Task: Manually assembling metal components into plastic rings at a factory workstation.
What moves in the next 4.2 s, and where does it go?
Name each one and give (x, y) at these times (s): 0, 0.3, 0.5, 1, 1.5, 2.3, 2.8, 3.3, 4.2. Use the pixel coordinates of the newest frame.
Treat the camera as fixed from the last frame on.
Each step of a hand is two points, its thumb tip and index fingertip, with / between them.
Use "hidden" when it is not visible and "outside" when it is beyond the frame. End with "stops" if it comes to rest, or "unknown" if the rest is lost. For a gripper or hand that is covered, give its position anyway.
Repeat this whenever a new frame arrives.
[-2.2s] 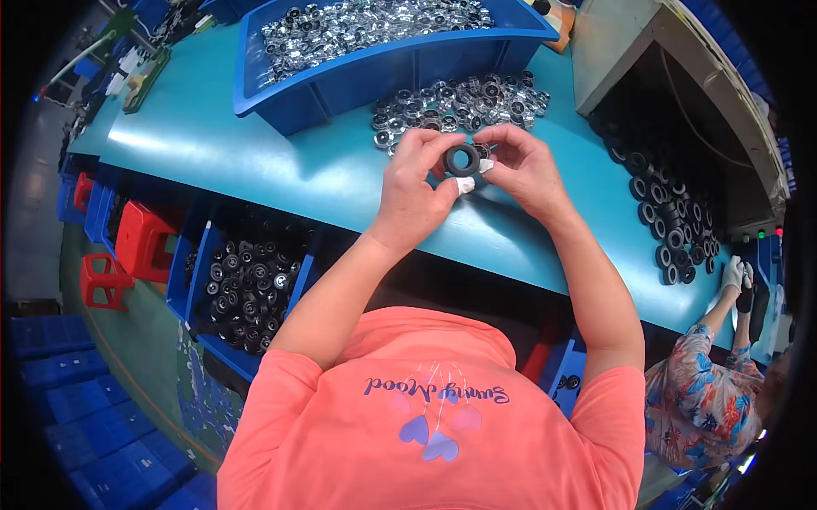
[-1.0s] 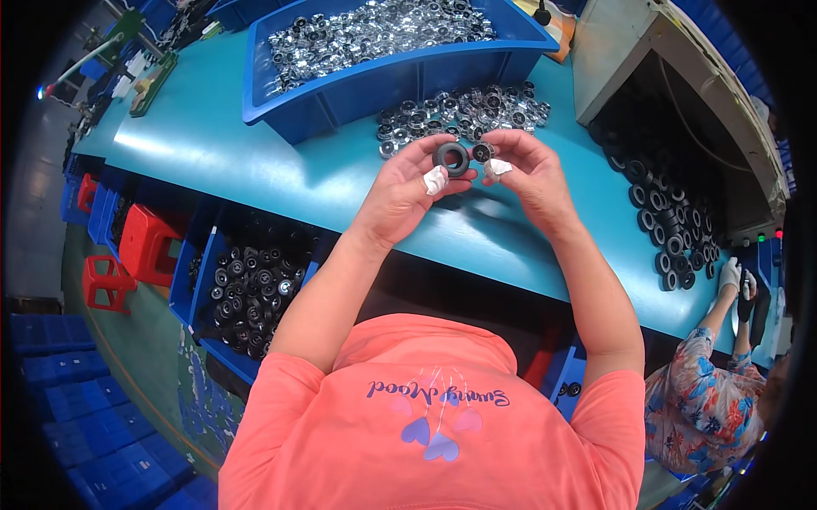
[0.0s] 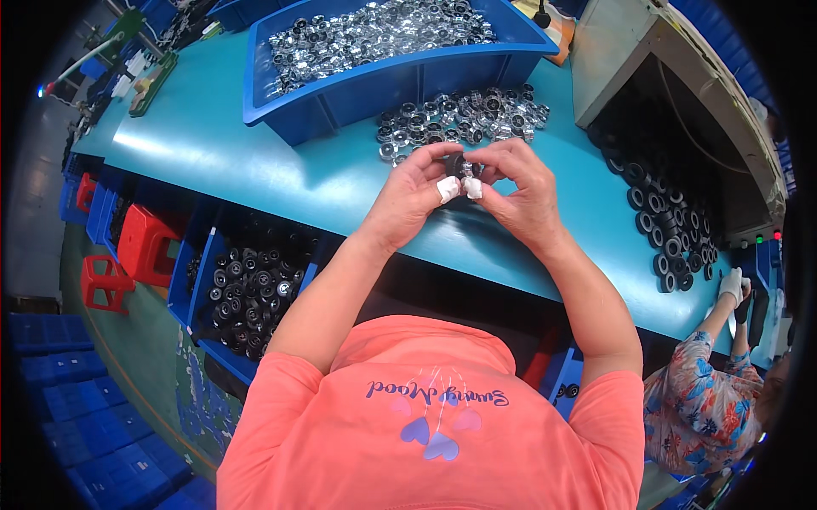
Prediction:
black ring: (454, 164) (458, 167) (442, 171) (450, 170) (443, 169) (463, 179) (460, 179) (454, 181) (423, 187)
shiny metal hub: (471, 171) (468, 171) (442, 172) (450, 171) (443, 169) (464, 180) (460, 179) (454, 182) (423, 187)
left hand: (461, 187)/(462, 149) (463, 182)/(465, 152) (444, 170)/(453, 154) (454, 171)/(461, 153) (445, 169)/(455, 150) (471, 199)/(470, 155) (478, 207)/(475, 162) (461, 189)/(469, 162) (439, 212)/(423, 165)
right hand: (472, 185)/(470, 157) (471, 185)/(473, 154) (467, 188)/(465, 152) (468, 185)/(460, 164) (465, 189)/(453, 169) (467, 185)/(463, 173) (476, 170)/(463, 172) (477, 169)/(466, 169) (566, 119)/(558, 118)

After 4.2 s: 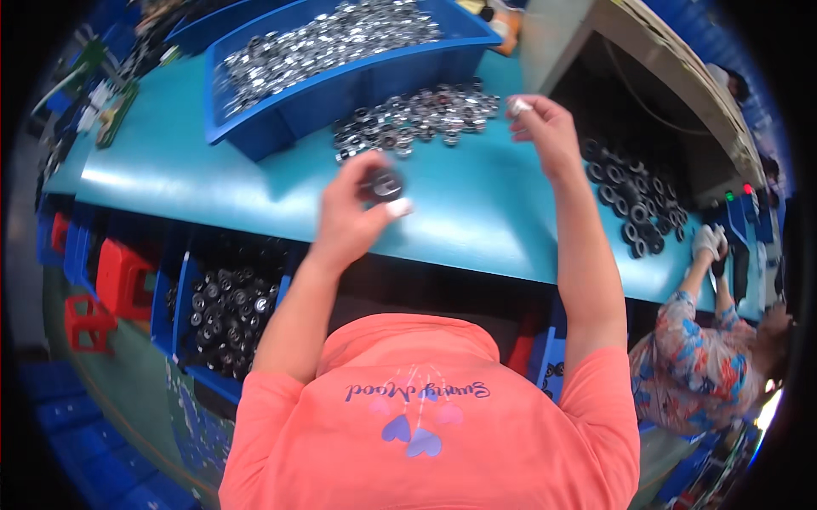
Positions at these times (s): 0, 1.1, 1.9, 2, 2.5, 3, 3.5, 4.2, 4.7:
black ring: (384, 186) (231, 289) (221, 293) (222, 292) hidden hidden hidden hidden hidden
shiny metal hub: (384, 186) (231, 289) (221, 293) (222, 292) hidden hidden hidden hidden hidden
black ring: hidden (532, 122) (471, 152) (468, 155) (427, 160) (412, 158) (412, 157) (418, 165) (414, 164)
shiny metal hub: hidden hidden hidden hidden hidden (480, 123) (469, 129) (465, 136) (462, 137)
left hand: (402, 209)/(382, 166) (248, 299)/(225, 278) (238, 303)/(219, 274) (241, 304)/(222, 273) (341, 203)/(355, 173) (391, 141)/(426, 133) (388, 142)/(423, 134) (435, 185)/(424, 147) (428, 184)/(420, 148)
right hand: (518, 107)/(510, 108) (535, 131)/(541, 121) (473, 163)/(479, 152) (471, 167)/(476, 155) (426, 184)/(438, 148) (485, 135)/(489, 118) (467, 140)/(473, 123) (462, 146)/(468, 126) (461, 150)/(465, 130)

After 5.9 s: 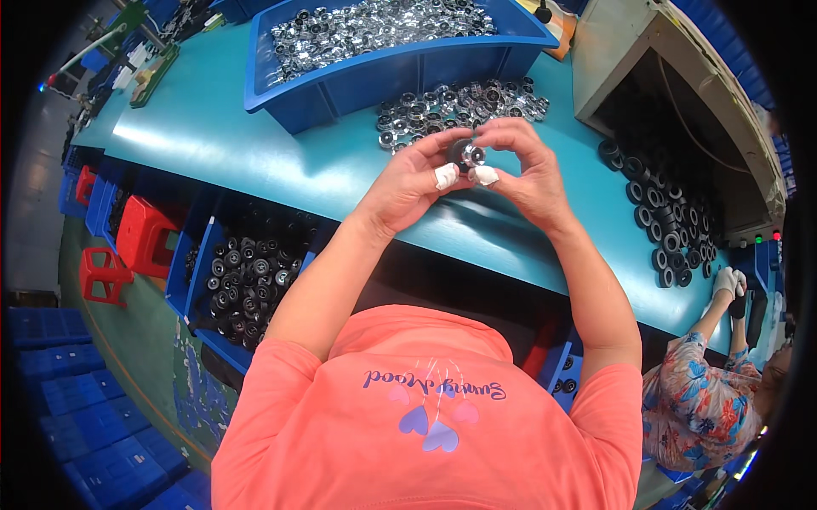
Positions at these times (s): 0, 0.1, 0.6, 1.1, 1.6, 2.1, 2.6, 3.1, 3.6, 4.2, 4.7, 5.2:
shiny metal hub: (475, 156) (471, 157) (447, 156) (455, 160) (457, 157) (453, 161) (457, 160) (453, 159) (470, 159) (466, 153) (467, 160) (467, 166)
left hand: (458, 171)/(468, 134) (460, 171)/(471, 137) (453, 157)/(460, 136) (459, 160)/(467, 141) (459, 157)/(466, 136) (458, 157)/(462, 140) (451, 155)/(464, 141) (457, 157)/(463, 141) (468, 179)/(472, 137) (473, 179)/(471, 136) (477, 183)/(469, 144) (478, 187)/(464, 151)
right hand: (478, 175)/(479, 145) (474, 175)/(476, 147) (469, 176)/(469, 145) (470, 177)/(465, 145) (475, 172)/(465, 141) (471, 178)/(463, 148) (473, 176)/(467, 147) (471, 176)/(465, 147) (479, 164)/(470, 148) (488, 151)/(473, 144) (489, 152)/(472, 146) (481, 158)/(468, 143)

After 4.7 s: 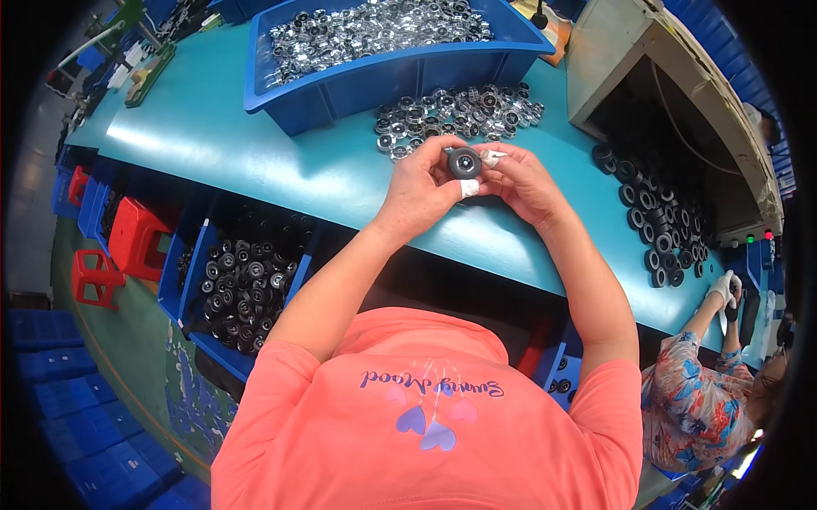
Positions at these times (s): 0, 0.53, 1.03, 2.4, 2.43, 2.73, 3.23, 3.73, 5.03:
black ring: (465, 163) (465, 171) (348, 202) hidden hidden hidden hidden hidden hidden
shiny metal hub: (465, 163) (465, 169) (348, 202) hidden hidden hidden hidden hidden hidden
shiny metal hub: hidden hidden hidden (517, 121) (515, 122) (519, 128) (519, 123) (491, 139) (492, 135)
left hand: (475, 186)/(467, 148) (476, 190)/(462, 155) (368, 223)/(350, 179) (438, 141)/(471, 140) (438, 141)/(471, 140) (433, 139)/(465, 142) (424, 139)/(454, 142) (421, 137)/(455, 146) (472, 172)/(453, 142)
right hand: (487, 156)/(469, 150) (479, 162)/(466, 147) (533, 151)/(532, 150) (521, 135)/(520, 109) (520, 136)/(518, 111) (519, 140)/(521, 117) (513, 136)/(516, 114) (491, 158)/(490, 128) (496, 154)/(489, 123)

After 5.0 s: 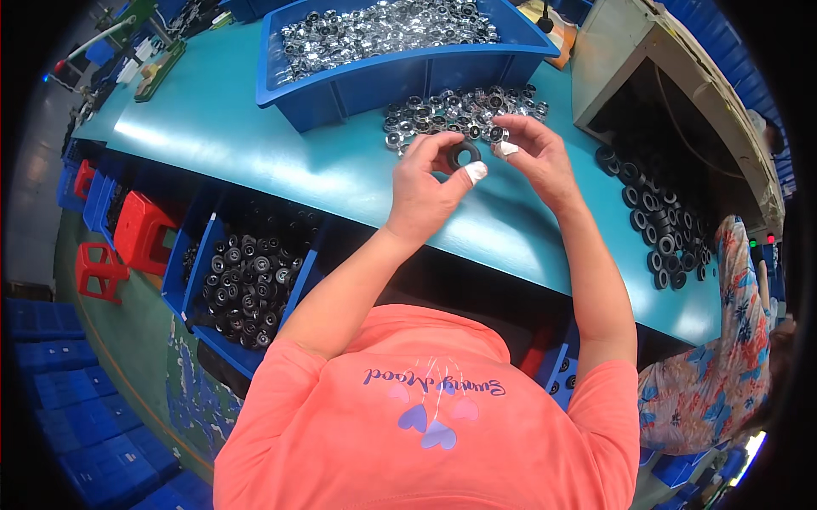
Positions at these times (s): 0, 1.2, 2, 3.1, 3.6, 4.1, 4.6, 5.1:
black ring: (463, 157) (464, 153) (454, 156) (452, 156) (454, 152) (467, 163) (458, 157) (287, 219)
shiny metal hub: (497, 134) (482, 151) (456, 159) (451, 156) (454, 152) (469, 163) (458, 157) (287, 219)
left hand: (477, 169)/(459, 140) (461, 165)/(466, 136) (460, 159)/(465, 146) (453, 155)/(460, 140) (460, 168)/(461, 133) (474, 185)/(479, 146) (472, 179)/(469, 139) (310, 231)/(284, 195)
right hand: (500, 152)/(494, 122) (480, 169)/(478, 139) (472, 171)/(468, 141) (473, 176)/(466, 158) (474, 165)/(465, 152) (479, 166)/(467, 157) (484, 162)/(464, 139) (594, 122)/(594, 111)

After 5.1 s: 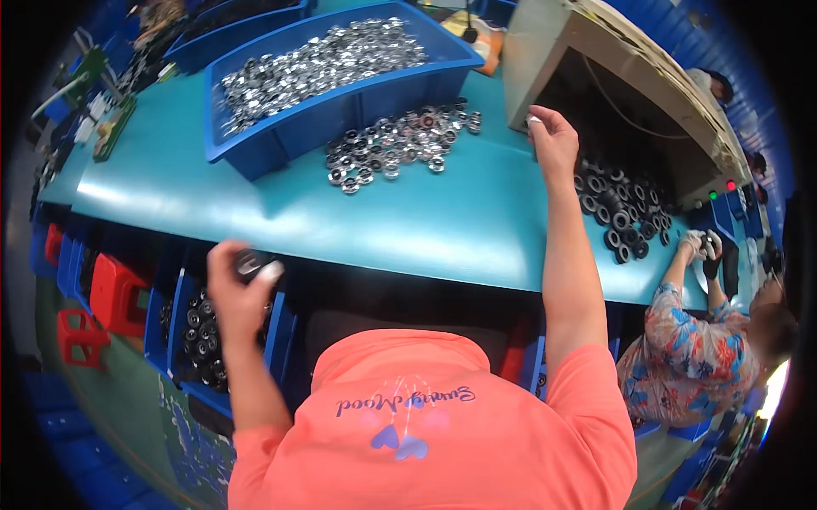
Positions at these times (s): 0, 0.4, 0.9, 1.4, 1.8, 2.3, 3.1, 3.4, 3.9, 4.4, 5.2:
black ring: hidden hidden (544, 123) (430, 174) (416, 175) (401, 170) (388, 170) (390, 170) (393, 174) stops
shiny metal hub: hidden hidden hidden (469, 137) (470, 148) (476, 144) (408, 161) (414, 161) (404, 176) (403, 175) (396, 173)
left hand: (273, 274)/(244, 244) (246, 279)/(232, 247) (411, 225)/(416, 205) (433, 188)/(434, 155) (426, 198)/(422, 159) (400, 173)/(402, 155) (361, 161)/(396, 153) (361, 158)/(395, 152) (373, 162)/(396, 158) (394, 170)/(402, 159) (402, 175)/(406, 156)
right hand: (526, 121)/(525, 111) (465, 141)/(466, 114) (542, 131)/(546, 118) (450, 176)/(439, 163) (475, 159)/(470, 133) (478, 155)/(472, 136) (412, 178)/(407, 150) (412, 180)/(414, 149) (409, 186)/(409, 164) stops

